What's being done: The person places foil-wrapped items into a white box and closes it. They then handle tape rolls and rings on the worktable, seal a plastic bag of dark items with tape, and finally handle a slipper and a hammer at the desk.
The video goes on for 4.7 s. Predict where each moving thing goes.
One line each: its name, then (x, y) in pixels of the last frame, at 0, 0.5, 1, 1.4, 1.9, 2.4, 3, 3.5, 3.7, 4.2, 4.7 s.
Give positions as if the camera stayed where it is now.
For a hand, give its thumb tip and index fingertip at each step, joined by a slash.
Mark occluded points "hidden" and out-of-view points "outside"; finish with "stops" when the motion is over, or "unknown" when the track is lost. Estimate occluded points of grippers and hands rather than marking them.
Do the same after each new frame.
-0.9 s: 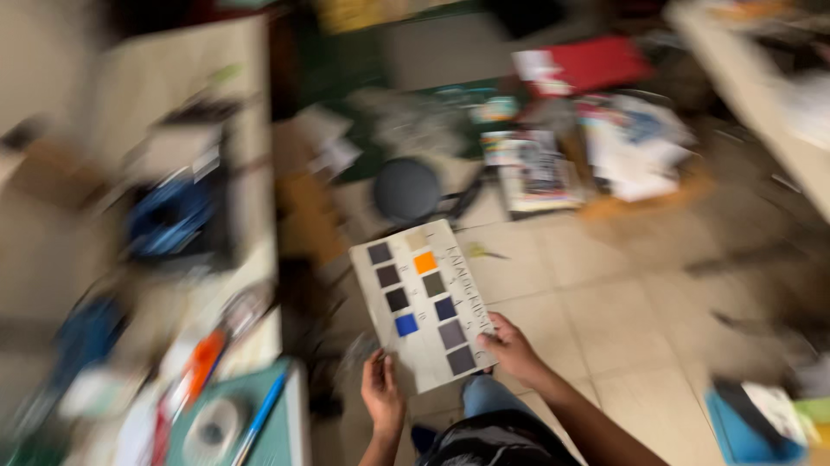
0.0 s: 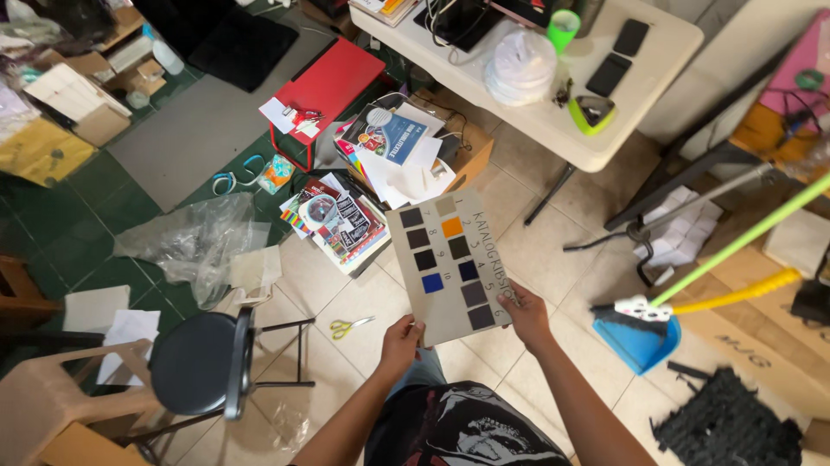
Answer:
fabric color swatch card: (450, 265) (399, 166) (381, 153) (381, 153) (381, 153) hidden hidden hidden hidden hidden hidden
left hand: (421, 324)/(426, 319) (383, 190)/(388, 193) (378, 223)/(375, 224) (348, 249)/(348, 258) (392, 429)/(393, 430) outside outside outside outside outside outside
right hand: (498, 295)/(501, 279) (467, 211)/(477, 208) (463, 193)/(468, 194) (413, 177)/(410, 175) (353, 326)/(348, 328) outside outside outside outside outside outside

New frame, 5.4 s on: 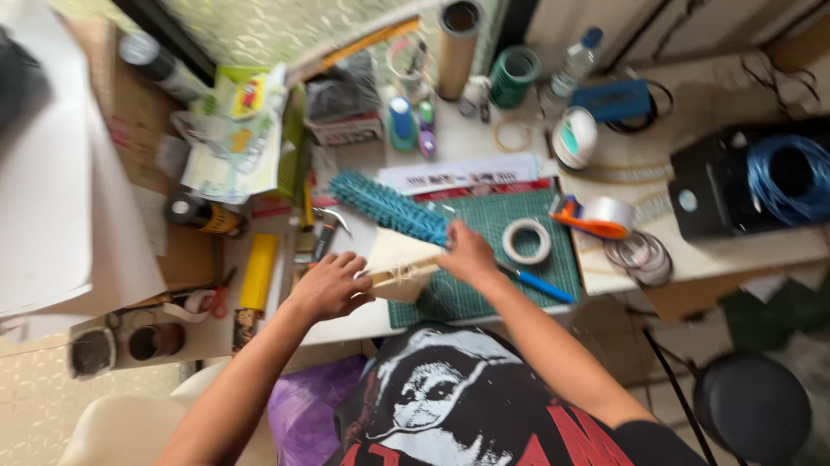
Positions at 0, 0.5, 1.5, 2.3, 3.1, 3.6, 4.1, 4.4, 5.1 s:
cream drawstring pouch: (402, 264) (395, 267) (399, 273) (409, 267) (409, 268) (403, 270) (411, 279) (416, 272) (403, 277)
flat paintbrush: (306, 237) (306, 237) (305, 253) (399, 268) (399, 283) hidden hidden hidden hidden
left hand: (377, 299)/(377, 283) (367, 281)/(374, 261) (316, 270)/(315, 275) (392, 291)/(391, 280) (409, 320)/(403, 272) (395, 319)/(399, 310) (385, 331)/(394, 315) (415, 318)/(410, 318) (399, 340)/(394, 331)
right hand: (436, 264)/(444, 248) (436, 279)/(423, 256) (423, 284)/(426, 242) (431, 277)/(447, 237) (438, 277)/(437, 251) (405, 297)/(397, 291) (441, 255)/(440, 238) (450, 239)/(439, 219) (483, 127)/(490, 134)

